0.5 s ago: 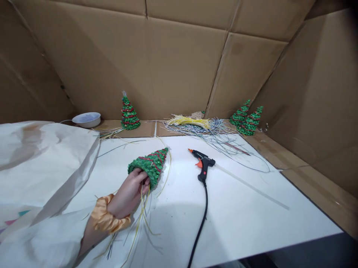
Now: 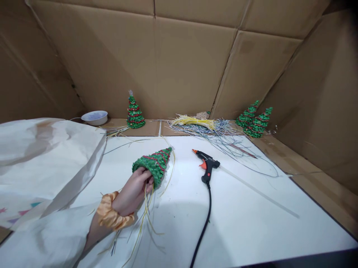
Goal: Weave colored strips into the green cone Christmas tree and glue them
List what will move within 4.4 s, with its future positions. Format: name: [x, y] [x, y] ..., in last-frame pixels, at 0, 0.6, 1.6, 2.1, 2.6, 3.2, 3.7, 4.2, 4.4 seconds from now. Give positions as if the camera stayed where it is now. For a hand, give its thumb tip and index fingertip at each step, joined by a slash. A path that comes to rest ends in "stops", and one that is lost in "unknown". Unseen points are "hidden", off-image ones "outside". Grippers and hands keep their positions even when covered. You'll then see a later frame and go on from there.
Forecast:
left hand: [158, 173]/[152, 174] [156, 172]/[151, 175] [157, 172]/[155, 170] [158, 173]/[153, 174] [158, 174]/[151, 179] [158, 172]/[154, 175] [156, 174]/[152, 178] [156, 175]/[153, 179] [157, 177]/[153, 182]

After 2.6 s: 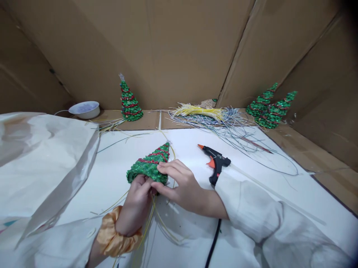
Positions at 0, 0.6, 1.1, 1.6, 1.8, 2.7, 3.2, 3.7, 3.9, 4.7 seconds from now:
green cone Christmas tree with trailing colored strips: [151, 165] [151, 166] [151, 167] [152, 169] [151, 170] [150, 174] [148, 172] [147, 169] [146, 168] [144, 166]
left hand: [159, 179]/[150, 185] [159, 178]/[154, 180] [157, 179]/[151, 185] [156, 181]/[154, 184] [158, 184]/[153, 188] [157, 189]/[158, 195] [161, 186]/[162, 190] [161, 181]/[159, 189] [161, 181]/[160, 186] [160, 180]/[159, 182]
right hand: [153, 186]/[156, 172] [153, 189]/[155, 175] [152, 191]/[156, 178] [151, 195]/[155, 181] [152, 195]/[155, 179] [164, 197]/[165, 182] [162, 192]/[165, 182] [161, 187]/[164, 178] [163, 187]/[165, 177] [159, 185]/[164, 176]

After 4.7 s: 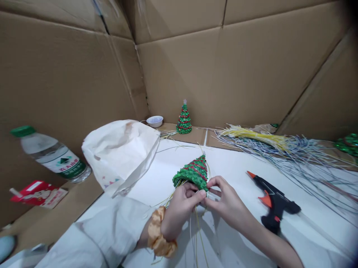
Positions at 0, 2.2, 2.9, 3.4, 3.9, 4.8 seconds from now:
green cone Christmas tree with trailing colored strips: [193, 172] [199, 175] [202, 173] [208, 178] [214, 180] [212, 179]
black hot glue gun with orange tip: [276, 201] [276, 201] [279, 198] [284, 192] [302, 203] [304, 217]
right hand: [203, 195]/[208, 188] [203, 194]/[207, 183] [280, 219]/[268, 215] [288, 219]/[291, 213] [293, 222]/[295, 221] [288, 235]/[291, 247]

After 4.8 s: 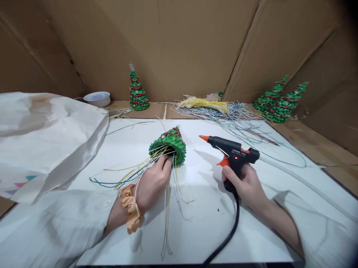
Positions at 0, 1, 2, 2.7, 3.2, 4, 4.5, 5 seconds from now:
green cone Christmas tree with trailing colored strips: [169, 145] [187, 147] [188, 147] stops
black hot glue gun with orange tip: [234, 153] [220, 184] [192, 183] [189, 177] [191, 178] [199, 166] [202, 163] [204, 159]
left hand: [166, 169]/[173, 160] [172, 172]/[183, 159] [172, 165]/[172, 160] [166, 159]/[169, 153] [169, 154]/[174, 148] [169, 152]/[175, 154] [170, 157]/[178, 153] [173, 159]/[179, 154]
right hand: [223, 167]/[225, 175] [221, 191]/[223, 192] [201, 188]/[203, 181] [199, 177]/[198, 169] [200, 179]/[201, 173] [199, 175]/[203, 173] [201, 173]/[208, 178] [202, 170]/[221, 180]

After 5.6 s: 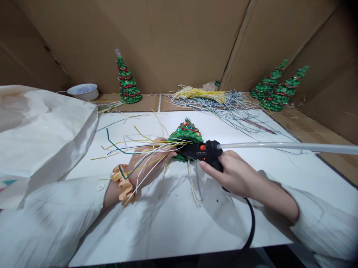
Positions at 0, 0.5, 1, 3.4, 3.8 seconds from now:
black hot glue gun with orange tip: [202, 152] [204, 155] [204, 154] [210, 153] [230, 154]
left hand: [170, 154]/[177, 149] [173, 154]/[176, 151] [173, 156]/[177, 152] [174, 152]/[170, 144] [175, 157]/[170, 144]
right hand: [200, 163]/[223, 174] [201, 164]/[215, 175] [201, 164]/[212, 171] [205, 162]/[216, 174] [226, 166]/[234, 174]

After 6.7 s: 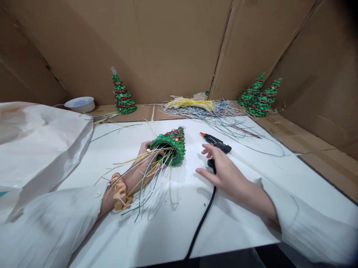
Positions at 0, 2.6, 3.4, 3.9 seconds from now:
right hand: [198, 169]/[202, 147] [177, 161]/[179, 138] stops

